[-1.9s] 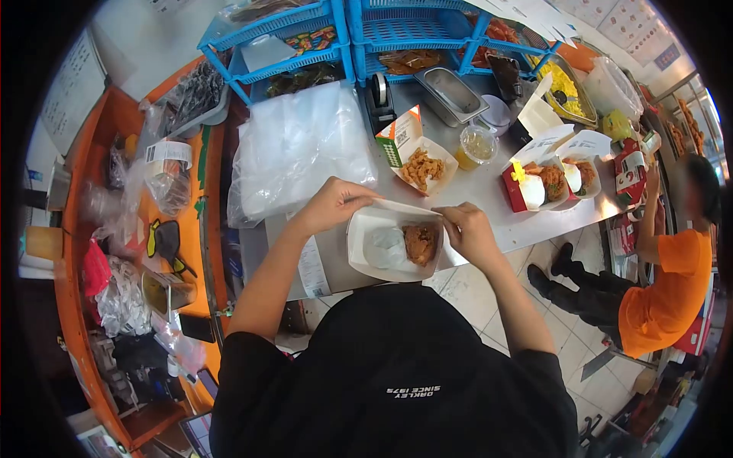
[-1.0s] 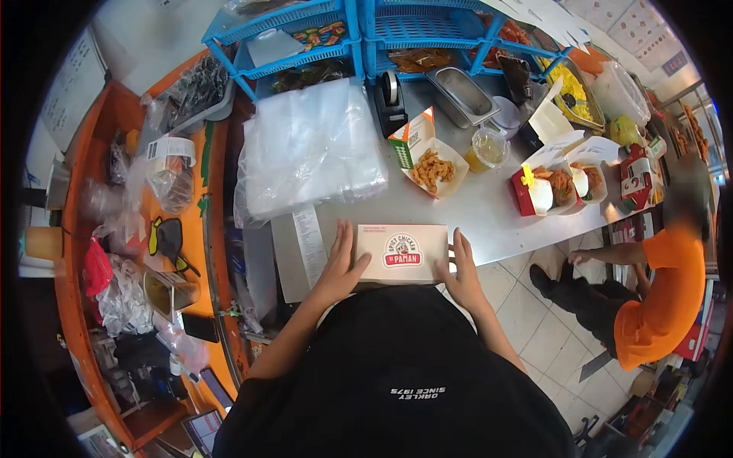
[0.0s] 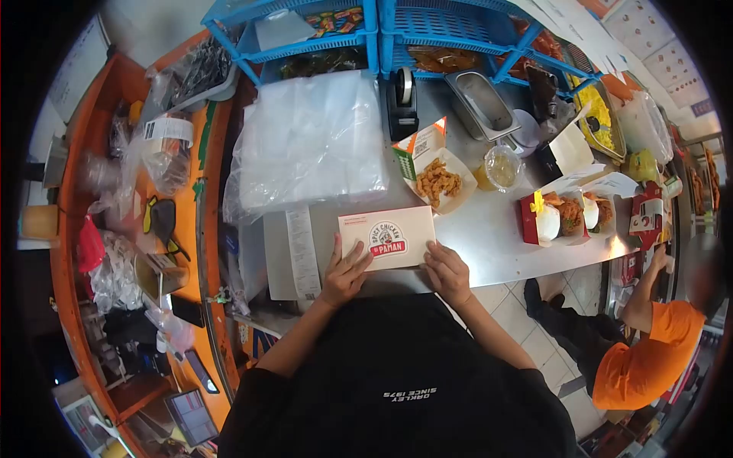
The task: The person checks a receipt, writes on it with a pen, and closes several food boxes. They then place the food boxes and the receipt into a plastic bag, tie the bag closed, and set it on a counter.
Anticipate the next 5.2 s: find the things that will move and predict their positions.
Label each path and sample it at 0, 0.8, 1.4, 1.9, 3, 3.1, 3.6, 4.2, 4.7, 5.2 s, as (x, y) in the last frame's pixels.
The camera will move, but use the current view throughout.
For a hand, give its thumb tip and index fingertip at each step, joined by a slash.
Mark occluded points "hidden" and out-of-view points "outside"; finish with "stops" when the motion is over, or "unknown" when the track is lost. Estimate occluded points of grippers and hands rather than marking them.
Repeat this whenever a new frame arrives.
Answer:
Spicy Chicken Paman meal box with egg: (554, 215) (554, 215) (554, 215) (554, 215) (553, 216) (554, 215) (495, 235) (498, 243) (373, 233) (374, 230)
left hand: (367, 268)/(371, 254) (387, 270)/(383, 266) (386, 262)/(381, 261) (385, 259)/(383, 255) (527, 266)/(537, 242) (534, 251)/(540, 234) (474, 221)/(459, 204) (459, 249)/(461, 218) (332, 264)/(317, 236) (303, 176)/(310, 168)
right hand: (425, 260)/(429, 251) (400, 185)/(416, 160) (406, 125)/(407, 131) (422, 219)/(420, 219) (582, 233)/(586, 234) (581, 237)/(585, 237) (537, 243)/(532, 241) (542, 242)/(539, 240) (431, 211)/(429, 208) (418, 147)/(413, 140)

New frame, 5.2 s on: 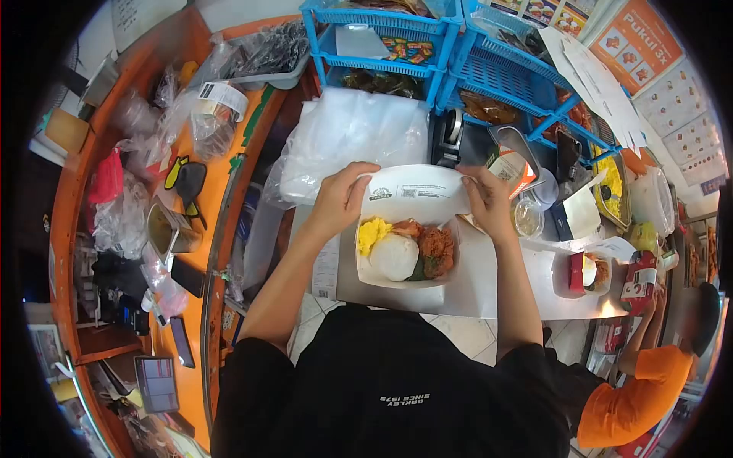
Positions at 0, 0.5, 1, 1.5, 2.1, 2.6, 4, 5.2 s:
Spicy Chicken Paman meal box with egg: (407, 243) (413, 250) (410, 255) (406, 253) (407, 252) (407, 252) (398, 244) (382, 239)
Spicy Chicken Paman meal box with egg: (591, 270) (591, 270) (591, 270) (591, 270) (591, 270) (591, 270) (592, 272) (482, 274)
left hand: (366, 176)/(373, 171) (374, 265)/(369, 247) (374, 256)/(364, 254) (374, 283)/(383, 270) (403, 283)/(406, 277) (405, 285)/(405, 280) (417, 283)/(423, 270) (424, 280)/(442, 236)
right hand: (465, 179)/(462, 172) (457, 257)/(457, 240) (449, 248)/(459, 245) (443, 282)/(444, 257) (459, 167)/(463, 165) (448, 158)/(452, 164) (577, 278)/(589, 276) (563, 282)/(543, 261)

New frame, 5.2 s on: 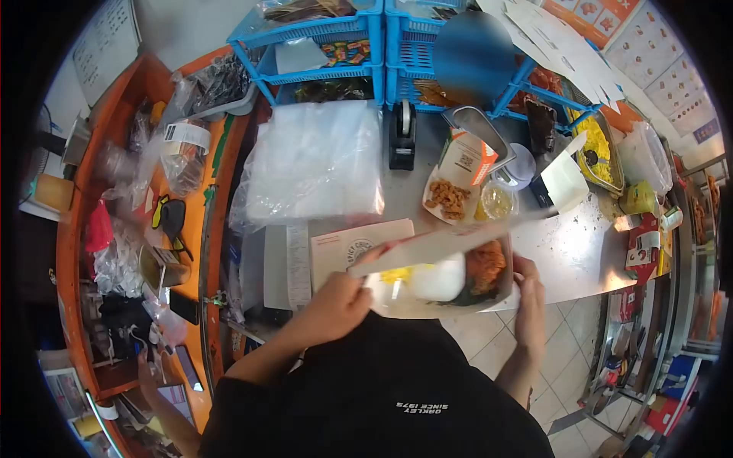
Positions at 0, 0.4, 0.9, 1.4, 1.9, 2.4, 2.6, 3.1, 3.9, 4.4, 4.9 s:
Spicy Chicken Paman meal box with egg: (441, 273) (325, 251) (274, 263) (292, 257) (277, 249) (304, 250) (304, 251) (294, 249) (329, 257) (347, 251) (355, 248)
left hand: (368, 288)/(382, 241) (309, 272)/(306, 237) (287, 186)/(287, 169) (290, 185)/(294, 177) (305, 200)/(297, 185) (316, 278)/(294, 257) (319, 282)/(304, 266) (330, 299)/(302, 242) (343, 305)/(343, 291) (359, 293)/(358, 283) (364, 288)/(357, 284)
right hand: (531, 271)/(511, 249) (421, 248)/(425, 233) (409, 146)/(422, 118) (419, 158)/(411, 139) (411, 179)/(405, 156) (418, 257)/(434, 219) (406, 253)/(431, 224) (399, 262)/(410, 218) (416, 288)/(404, 258) (419, 287)/(415, 265) (404, 134)/(410, 138)

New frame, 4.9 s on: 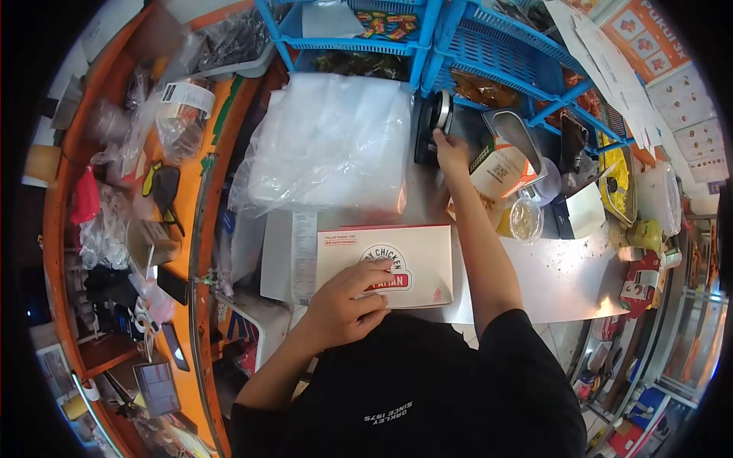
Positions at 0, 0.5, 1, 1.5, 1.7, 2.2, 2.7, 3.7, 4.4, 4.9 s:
Spicy Chicken Paman meal box with egg: (385, 268) (385, 267) (382, 268) (389, 265) (388, 262) (332, 287) stops
small white and orange snack box: (498, 181) (498, 181) (498, 181) (498, 181) (483, 193) (471, 206) (403, 262) (444, 262) (412, 269) (364, 246)
left hand: (384, 306)/(379, 303) (387, 305)/(379, 302) (382, 305)/(390, 294) (400, 307)/(395, 303) (394, 303)/(396, 294) (443, 226)/(386, 99) (334, 223)/(332, 179) (450, 310)/(477, 220) (401, 328)/(399, 230) (372, 287)/(344, 241)
right hand: (438, 128)/(442, 132) (436, 153)/(437, 156) (410, 312)/(473, 276) (481, 290)/(484, 266) (486, 226)/(484, 229) (507, 267)/(498, 245) (426, 250)/(452, 200) (445, 284)/(504, 242) (450, 272)/(458, 248) (438, 132)/(435, 137)

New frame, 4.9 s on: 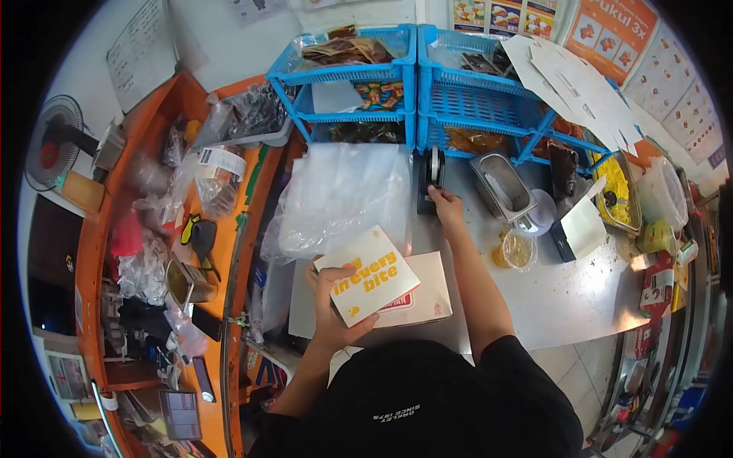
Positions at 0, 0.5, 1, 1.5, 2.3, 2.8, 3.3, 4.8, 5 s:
small white and orange snack box: (366, 276) (342, 256) (367, 254) (409, 291) (399, 291) stops
long paper receipt: (322, 306) (322, 306) (322, 306) (322, 306) (325, 300) (304, 312) (320, 326) (405, 281) (448, 279)
left hand: (374, 309)/(349, 271) (340, 276)/(317, 242) (380, 284)/(346, 253) (403, 334)/(377, 265) (326, 289)/(327, 280) (304, 307)/(270, 284) (328, 338)/(283, 303) (334, 258)/(317, 237) (425, 320)/(445, 247)
right hand: (433, 184)/(432, 188) (439, 201)/(440, 210) (395, 269)/(396, 277) (440, 294)/(440, 243) (451, 200)/(451, 196) (427, 204)/(431, 211) (382, 271)/(371, 260) (454, 271)/(443, 268) (451, 273)/(446, 273)

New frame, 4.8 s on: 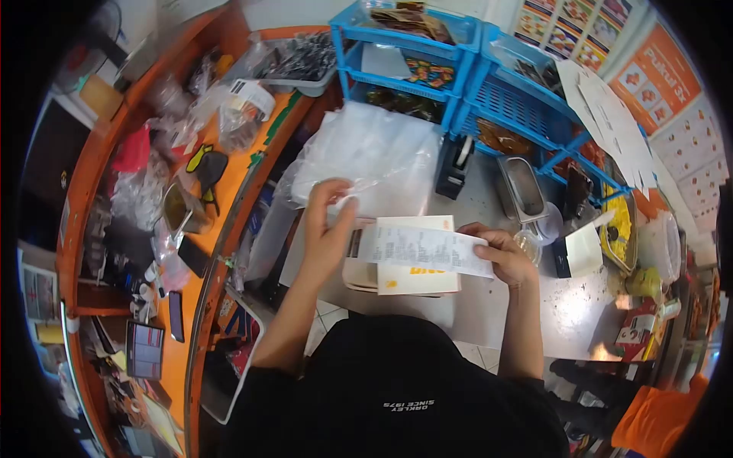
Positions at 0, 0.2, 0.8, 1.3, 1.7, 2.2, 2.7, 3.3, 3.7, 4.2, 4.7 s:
small white and orange snack box: (417, 256) (417, 256) (390, 275) (392, 277) (388, 273) (383, 275) (378, 272) (376, 271) (375, 273) (371, 271) (386, 267)
long paper receipt: (421, 248) (474, 254) (445, 256) (451, 256) (453, 258) (446, 261) (455, 257) (471, 256) (455, 262) (449, 263) (422, 243)
left hand: (363, 205)/(350, 181) (437, 289)/(473, 222) (457, 255)/(446, 241) (464, 252)/(457, 233) (462, 251)/(458, 231) (458, 252)/(453, 234) (462, 253)/(454, 233) (462, 254)/(457, 233) (464, 259)/(457, 234) (456, 255)/(452, 233) (494, 208)/(475, 201)
right hand: (475, 248)/(462, 243) (469, 250)/(463, 250) (464, 215)/(463, 219) (455, 187)/(454, 193) (486, 240)/(477, 257) (447, 279)/(444, 298) (502, 259)/(498, 255) (503, 268)/(494, 264) (474, 270)/(469, 286) (453, 271)/(451, 289) (431, 300)/(431, 310)

